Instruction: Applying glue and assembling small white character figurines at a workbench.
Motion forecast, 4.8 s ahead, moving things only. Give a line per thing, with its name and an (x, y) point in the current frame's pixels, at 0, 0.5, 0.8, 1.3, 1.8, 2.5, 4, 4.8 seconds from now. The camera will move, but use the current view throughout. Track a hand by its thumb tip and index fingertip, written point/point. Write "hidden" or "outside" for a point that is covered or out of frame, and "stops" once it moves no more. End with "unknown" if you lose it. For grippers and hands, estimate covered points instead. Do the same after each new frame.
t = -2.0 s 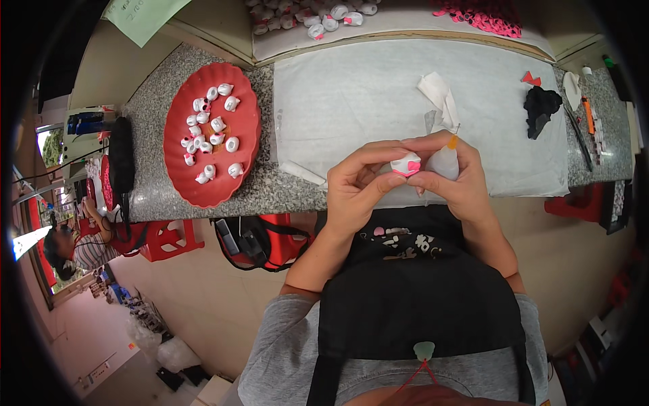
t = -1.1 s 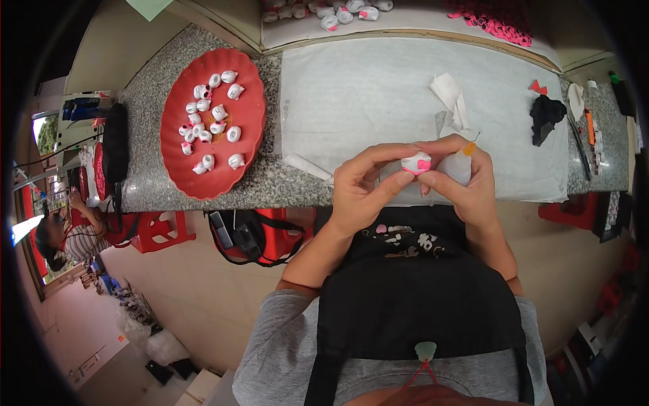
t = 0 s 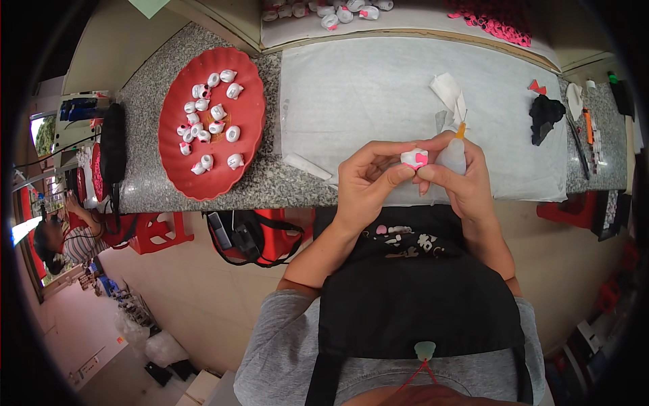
translucent glue bottle with orange needle tip: (452, 156) (480, 123) (435, 166) (496, 135) (492, 140) (491, 193) (475, 205) (493, 42)
folded white tissue: (449, 97) (445, 114) (390, 140) (441, 118) stops
white cat figurine head with pink bow: (414, 158) (342, 134) (301, 123) (247, 111) (211, 119) stops
white cat figurine head with pink bow: hidden hidden hidden hidden hidden (397, 139) (403, 149) (363, 124)
right hand: (426, 169)/(420, 147) (454, 122)/(455, 111) (411, 157)/(410, 145) (469, 136)/(477, 122) (488, 151)/(486, 119) (461, 215)/(510, 185) (447, 220)/(492, 199) (480, 48)/(480, 35)

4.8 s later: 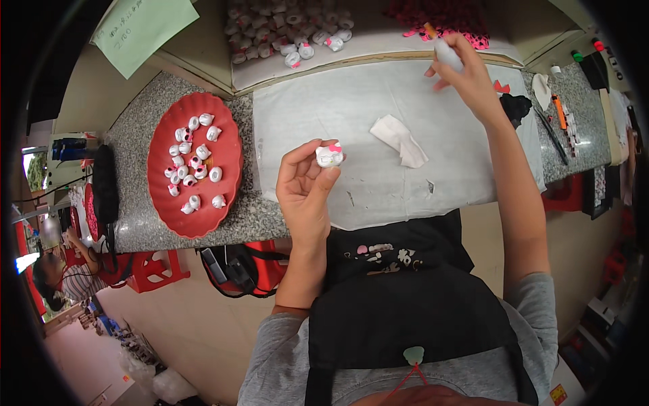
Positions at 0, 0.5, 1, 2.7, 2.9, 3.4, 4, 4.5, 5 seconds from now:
translucent glue bottle with orange needle tip: (447, 54) (429, 39) (421, 44) (429, 177) (420, 183) (424, 182) (413, 172) (419, 176) (433, 164)
white cat figurine head with pink bow: (330, 155) (341, 154) (347, 156) (381, 175) (383, 182) (385, 186) (374, 178) (379, 170) (212, 149)
left hand: (338, 170)/(316, 143) (349, 167)/(334, 139) (353, 170)/(336, 141) (380, 191)/(376, 165) (379, 195)/(379, 172) (383, 197)/(379, 179) (370, 187)/(371, 166) (378, 181)/(370, 160) (227, 142)/(213, 129)
right hand: (436, 62)/(435, 49) (426, 46)/(426, 35) (411, 49)/(417, 39) (397, 184)/(401, 166) (391, 196)/(392, 172) (391, 200)/(392, 177) (383, 187)/(377, 164) (389, 189)/(380, 160) (410, 174)/(407, 139)

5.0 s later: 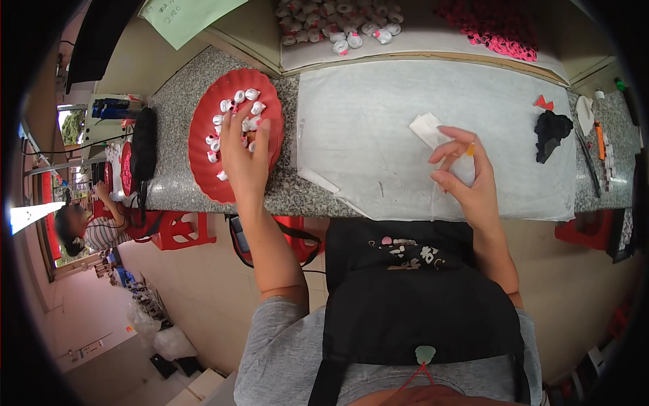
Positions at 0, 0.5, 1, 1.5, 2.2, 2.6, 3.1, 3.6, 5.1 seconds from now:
translucent glue bottle with orange needle tip: (463, 168) (467, 157) (506, 176) (466, 210) (462, 212) (458, 214) (455, 213) (473, 182) (458, 163)
white cat figurine head with pink bow: (251, 124) (237, 112) stops
white cat figurine head with pink bow: (341, 47) (336, 43) (392, 151) (392, 154) (395, 157) (396, 158) (401, 162) (379, 150) (411, 159)
left hand: (266, 119)/(254, 106) (343, 53)/(332, 49) (395, 160)/(388, 139) (394, 170)/(383, 140) (397, 174)/(388, 142) (399, 175)/(390, 143) (404, 179)/(400, 149) (383, 166)/(374, 135) (407, 171)/(411, 143)
right hand: (439, 174)/(441, 139) (466, 169)/(463, 141) (502, 184)/(522, 161) (441, 226)/(480, 202) (441, 223)/(477, 208) (436, 227)/(473, 210) (433, 227)/(468, 208) (459, 194)/(489, 175) (428, 172)/(431, 166)

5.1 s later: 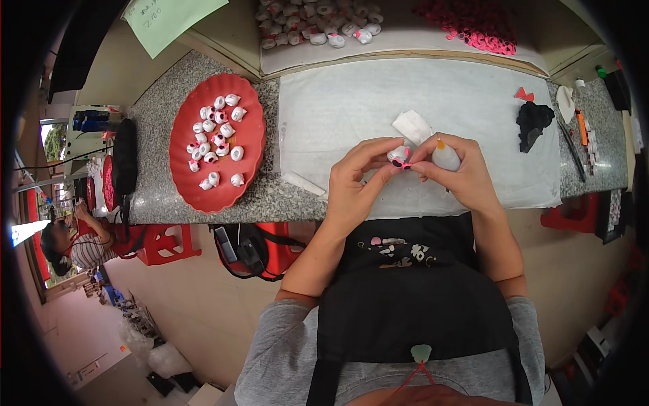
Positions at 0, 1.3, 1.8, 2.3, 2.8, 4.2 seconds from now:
translucent glue bottle with orange needle tip: (445, 157) (437, 173) (440, 175) (436, 177) (447, 168) (479, 180)
white cat figurine head with pink bow: (399, 155) (404, 171) (406, 169) (403, 170) (362, 149) (229, 139)
white cat figurine head with pink bow: (362, 37) (362, 37) (362, 37) (362, 37) (362, 37) (384, 147)
tiny pink sunglasses piece: (402, 163) (404, 180) (407, 177) (405, 178) hidden hidden
left hand: (395, 168)/(397, 140) (394, 182)/(399, 162) (399, 182)/(398, 159) (399, 179)/(398, 161) (365, 157)/(361, 137) (388, 162)/(378, 130)
right hand: (416, 168)/(418, 162) (407, 184)/(404, 157) (413, 181)/(408, 159) (411, 181)/(404, 158) (414, 175)/(410, 143) (463, 190)/(493, 168)

